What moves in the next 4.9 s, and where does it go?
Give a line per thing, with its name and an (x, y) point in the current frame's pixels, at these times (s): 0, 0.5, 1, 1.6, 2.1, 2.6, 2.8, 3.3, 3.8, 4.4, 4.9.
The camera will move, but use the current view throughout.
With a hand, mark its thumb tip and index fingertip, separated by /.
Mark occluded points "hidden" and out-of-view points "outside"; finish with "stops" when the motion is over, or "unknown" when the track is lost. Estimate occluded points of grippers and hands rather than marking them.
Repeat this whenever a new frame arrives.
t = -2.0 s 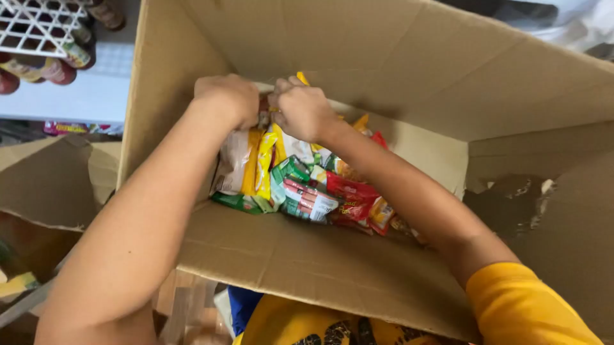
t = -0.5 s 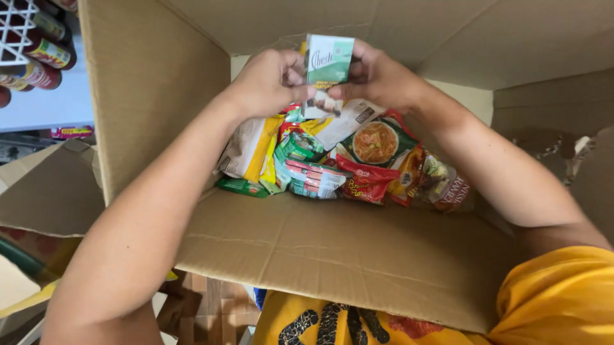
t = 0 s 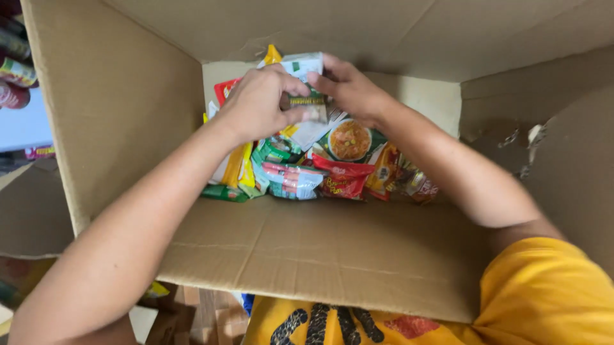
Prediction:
green and white Chesterfield cigarette pack: (306, 86) (302, 97) (288, 70) (294, 61) hidden hidden hidden hidden hidden hidden hidden
left hand: (307, 118)/(302, 94) (293, 122)/(295, 101) (287, 95)/(269, 56) (315, 127)/(274, 17) (350, 76)/outside outside outside outside outside outside outside
right hand: (308, 77)/(301, 69) (319, 82)/(304, 76) (312, 123)/(315, 31) (328, 121)/(334, 15) (379, 77)/outside outside outside outside outside outside outside

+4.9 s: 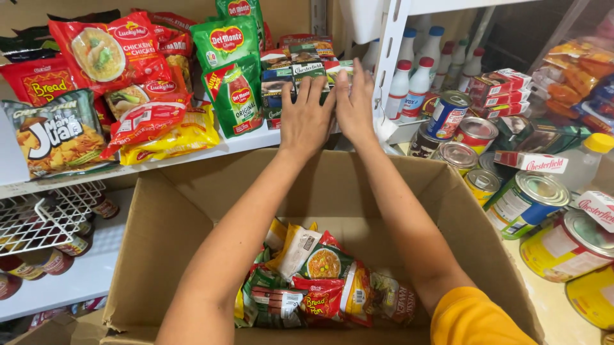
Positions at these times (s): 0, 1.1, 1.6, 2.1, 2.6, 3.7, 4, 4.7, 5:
green and white Chesterfield cigarette pack: (309, 74) (257, 86) stops
Marlboro cigarette pack: (339, 71) (312, 75) (310, 77) (302, 81) (294, 84) (295, 80) (274, 84) (274, 84) (286, 83)
dark blue cigarette pack: (275, 84) (275, 84) (275, 84) (275, 84) (275, 84) (275, 84) (275, 84) (231, 80) (224, 103)
small green Del Monte sauce pouch: (236, 98) (211, 106) (194, 89) (177, 90) (169, 89) (186, 100) stops
red instant noodle packet: (146, 126) (146, 126) (126, 127) (101, 111) (105, 120) (123, 106) (112, 118) (108, 110) (112, 117)
yellow pancit canton packet: (173, 141) (173, 141) (139, 149) (117, 136) (117, 147) (164, 131) (155, 140) (129, 140) (145, 142)
Mang Juan snack bag: (58, 135) (58, 135) (58, 135) (42, 142) (37, 137) (36, 141) (28, 140) stops
left hand: (329, 108)/(335, 85) (308, 128)/(308, 90) (247, 136)/(237, 105) (206, 119)/(202, 99) (208, 121)/(201, 102) (168, 143)/(143, 106) (175, 141)/(148, 117) (189, 121)/(174, 100) (189, 126)/(157, 105)
right hand: (341, 77)/(358, 59) (332, 68)/(341, 54) (306, 76)/(328, 61) (294, 80)/(319, 64) (299, 134)/(324, 72) (280, 124)/(293, 78) (255, 132)/(248, 98) (208, 124)/(197, 104) (249, 112)/(242, 90)

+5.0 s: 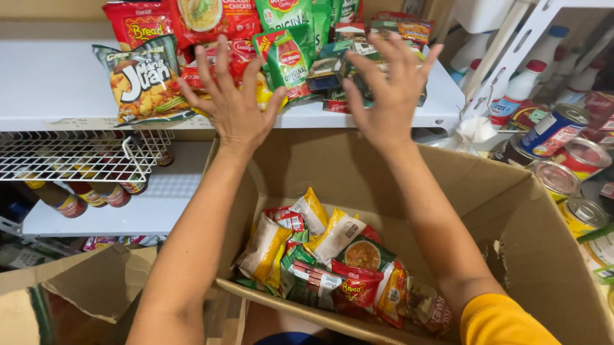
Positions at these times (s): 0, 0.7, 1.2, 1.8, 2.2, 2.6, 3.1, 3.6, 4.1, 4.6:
green and white Chesterfield cigarette pack: (363, 52) (393, 55) (389, 47) stops
Marlboro cigarette pack: (412, 55) (425, 58) (424, 56) (416, 59) (417, 62) (426, 51) stops
dark blue cigarette pack: (326, 69) (356, 64) (355, 53) (352, 52) (354, 47) stops
small green Del Monte sauce pouch: (286, 64) (286, 64) (286, 64) (286, 64) (286, 64) (286, 64) (296, 49) (309, 41) stops
left hand: (281, 88)/(257, 61) (357, 86)/(351, 61) (366, 87)/(366, 50) (344, 102)/(350, 66) (361, 124)/(376, 107) (373, 132)/(377, 111) (306, 104)/(305, 85) (307, 98)/(298, 68) (306, 112)/(296, 63) (306, 106)/(303, 85)
right hand: (348, 83)/(351, 57) (388, 81)/(417, 60) (415, 68)/(441, 45) (405, 95)/(428, 57) (415, 98)/(428, 64) (426, 97)/(459, 52) (321, 108)/(313, 79) (315, 119)/(311, 81) (315, 123)/(307, 85) (317, 125)/(308, 89)

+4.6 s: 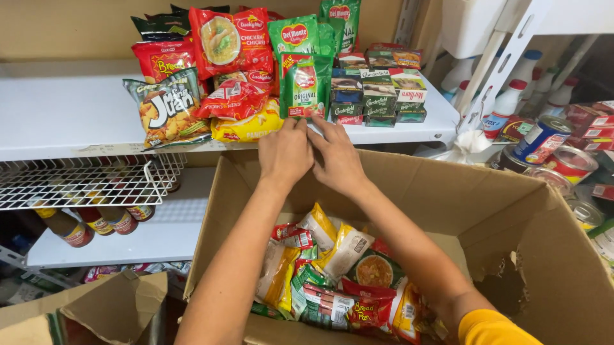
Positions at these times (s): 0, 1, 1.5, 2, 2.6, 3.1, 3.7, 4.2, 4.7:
yellow and white Crossini packet: (345, 251) (345, 251) (345, 251) (350, 249) (341, 236) (353, 234) (358, 243) (350, 232) (356, 242)
left hand: (305, 140)/(301, 121) (319, 238)/(318, 234) (318, 263)/(311, 260) (339, 239)/(333, 239) (336, 240)/(338, 227) (343, 222)/(344, 220) (350, 228)/(351, 215) (330, 216)/(332, 208) (349, 240)/(347, 218)
right hand: (316, 157)/(306, 125) (389, 244)/(365, 217) (378, 252)/(367, 226) (356, 246)/(359, 238) (360, 239)/(361, 230) (361, 229)/(356, 225) (364, 221)/(364, 222) (374, 257)/(361, 236) (372, 264)/(362, 241)

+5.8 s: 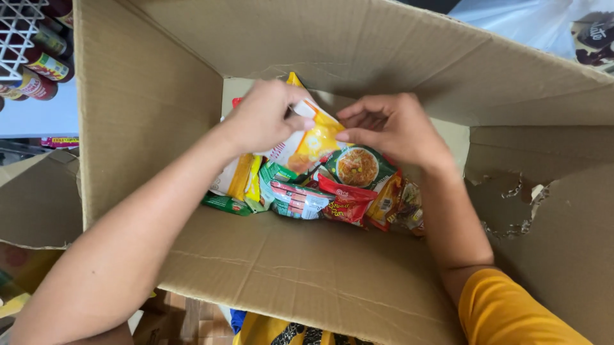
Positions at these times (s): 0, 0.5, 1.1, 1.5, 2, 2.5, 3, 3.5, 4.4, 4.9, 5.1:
yellow and white Crossini packet: (305, 142) (317, 142) (319, 141) (318, 134) (329, 144) (328, 138) (325, 141) (333, 113) (319, 132) (304, 135) (305, 141)
left hand: (309, 124)/(313, 108) (312, 122)/(318, 113) (311, 83)/(306, 80) (295, 100)/(294, 98) (307, 113)/(300, 104) (308, 104)/(306, 97) (317, 104)/(320, 96) (323, 151)/(319, 130) (280, 158)/(273, 141) (279, 140)/(266, 124) (284, 147)/(280, 130)
right hand: (342, 136)/(340, 120) (336, 135)/(330, 105) (316, 162)/(316, 121) (320, 159)/(312, 126) (333, 113)/(323, 118) (347, 99)/(329, 107) (353, 97)/(332, 105) (366, 87)/(351, 79) (359, 103)/(353, 98) (356, 120)/(355, 113) (355, 139)/(355, 123)

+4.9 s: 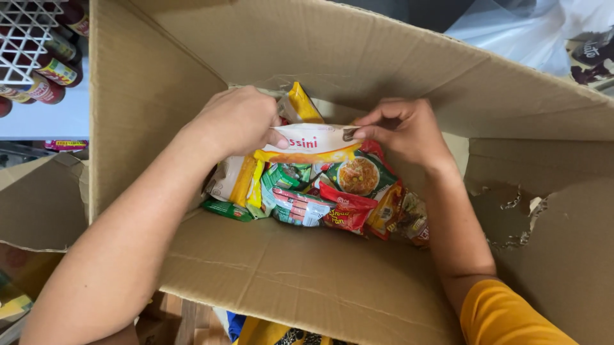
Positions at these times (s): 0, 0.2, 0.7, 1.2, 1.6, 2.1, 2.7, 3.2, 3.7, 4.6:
yellow and white Crossini packet: (309, 143) (310, 149) (313, 148) (363, 83) (422, 0) outside outside outside outside outside
left hand: (284, 147)/(272, 131) (289, 154)/(286, 138) (303, 120)/(296, 109) (315, 130)/(314, 99) (383, 102)/(360, 20) outside outside outside outside outside
right hand: (360, 130)/(360, 123) (358, 148)/(360, 133) (333, 171)/(320, 146) (356, 141)/(347, 104) (413, 103)/outside outside outside outside outside outside

